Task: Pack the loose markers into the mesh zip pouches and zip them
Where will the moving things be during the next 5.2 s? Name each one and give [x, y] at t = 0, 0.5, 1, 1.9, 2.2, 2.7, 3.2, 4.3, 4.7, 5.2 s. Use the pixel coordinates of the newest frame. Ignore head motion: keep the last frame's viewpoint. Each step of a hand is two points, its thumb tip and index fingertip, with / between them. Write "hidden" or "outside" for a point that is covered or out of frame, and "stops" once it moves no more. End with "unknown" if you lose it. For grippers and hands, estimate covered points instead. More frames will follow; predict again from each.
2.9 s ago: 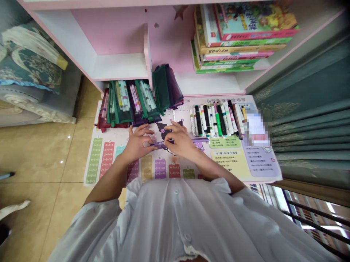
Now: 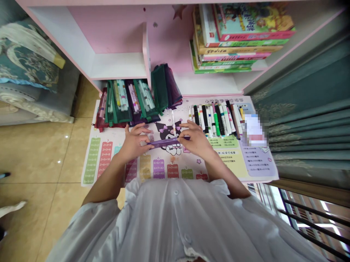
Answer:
right hand: [179, 138]/[180, 143] [181, 137]/[182, 141] [187, 136]/[188, 141] [191, 136]/[191, 139] [193, 135]/[194, 139] [196, 134]/[196, 137] [199, 134]/[199, 137] [204, 133]/[204, 135] stops

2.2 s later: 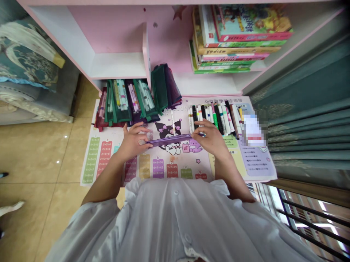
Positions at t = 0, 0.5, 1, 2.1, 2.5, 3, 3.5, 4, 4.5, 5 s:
purple mesh zip pouch: [174, 139] [175, 139] [174, 139] [174, 139] [174, 139] [174, 140] [176, 131] [179, 126] [177, 127] [168, 138]
left hand: [152, 146]/[146, 145] [152, 146]/[146, 145] [152, 146]/[146, 145] [152, 146]/[145, 145] [152, 146]/[145, 145] [152, 147]/[146, 146] [154, 143]/[147, 146] [161, 146]/[154, 152] [165, 150]/[158, 157] [163, 142]/[159, 146]
right hand: [193, 135]/[193, 138] [196, 134]/[195, 137] [198, 134]/[198, 137] [203, 132]/[204, 135] [204, 132]/[204, 135] [204, 132]/[204, 135] [202, 123]/[204, 129] [178, 132]/[177, 136] [179, 132]/[176, 137] [173, 141]/[172, 145]

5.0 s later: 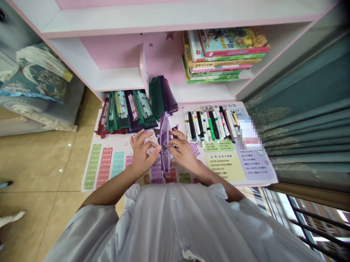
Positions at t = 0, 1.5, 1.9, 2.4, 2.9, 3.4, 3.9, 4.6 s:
slim white marker: [170, 126] [169, 125] [172, 127] [159, 142] [160, 141] [159, 145] stops
white marker with dark band: [187, 127] [187, 127] [187, 127] [187, 127] [187, 127] [187, 127] [184, 126] [162, 142]
left hand: [160, 146]/[156, 151] [154, 140]/[154, 145] stops
right hand: [170, 145]/[168, 149] [170, 131]/[173, 132] [173, 135]/[174, 136] [164, 154]/[165, 155] [160, 149]/[162, 148] [185, 129]/[186, 130] [184, 132]/[186, 132] [166, 152]/[167, 154]

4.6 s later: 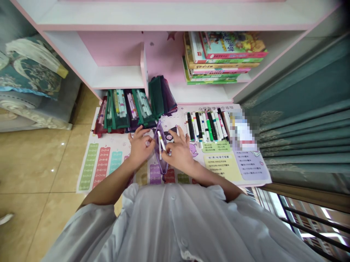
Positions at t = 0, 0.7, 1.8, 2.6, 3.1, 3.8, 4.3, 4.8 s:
black marker with green tip: [191, 127] [191, 127] [190, 124] [160, 144] stops
white marker with gray print: hidden [184, 124] [184, 124] [184, 124] [184, 124] [183, 124] [180, 128] [162, 142]
right hand: [165, 152]/[167, 154] [159, 149]/[161, 145] [189, 130]/[190, 131] [161, 151]/[163, 152] [158, 149]/[161, 147] [182, 131]/[185, 130] [180, 134]/[182, 136] [165, 152]/[167, 154]

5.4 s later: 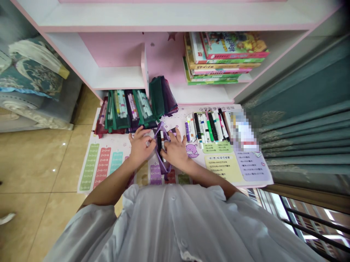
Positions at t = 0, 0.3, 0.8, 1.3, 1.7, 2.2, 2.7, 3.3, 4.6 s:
purple and white marker: [187, 129] [187, 129] [186, 128] [180, 129] [163, 140] [162, 140] [164, 146] stops
white marker with yellow band: [190, 127] [190, 127] [190, 127] [190, 127] [190, 127] [190, 127] [190, 127] [186, 125] [159, 139]
right hand: [163, 149]/[164, 148] [178, 132]/[179, 135] [186, 134]/[189, 131] [180, 137]/[182, 141] [164, 149]/[166, 151] [160, 147]/[162, 147] [186, 132]/[189, 131] [186, 133]/[189, 132] [159, 150]/[160, 147]

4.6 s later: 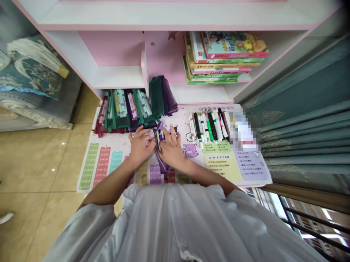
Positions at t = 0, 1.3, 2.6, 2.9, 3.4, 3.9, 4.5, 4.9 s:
white marker with red tip: [191, 126] [188, 126] [159, 141] [159, 145] stops
black marker: [197, 125] [197, 125] [197, 125] [197, 125] [197, 123] [191, 123] [163, 144] [164, 143]
right hand: [158, 149]/[159, 147] [188, 133]/[189, 133] [158, 148]/[162, 150] [176, 132]/[180, 135] [195, 131]/[199, 128] [192, 132]/[193, 133] [167, 152]/[170, 154] [165, 149]/[168, 151]

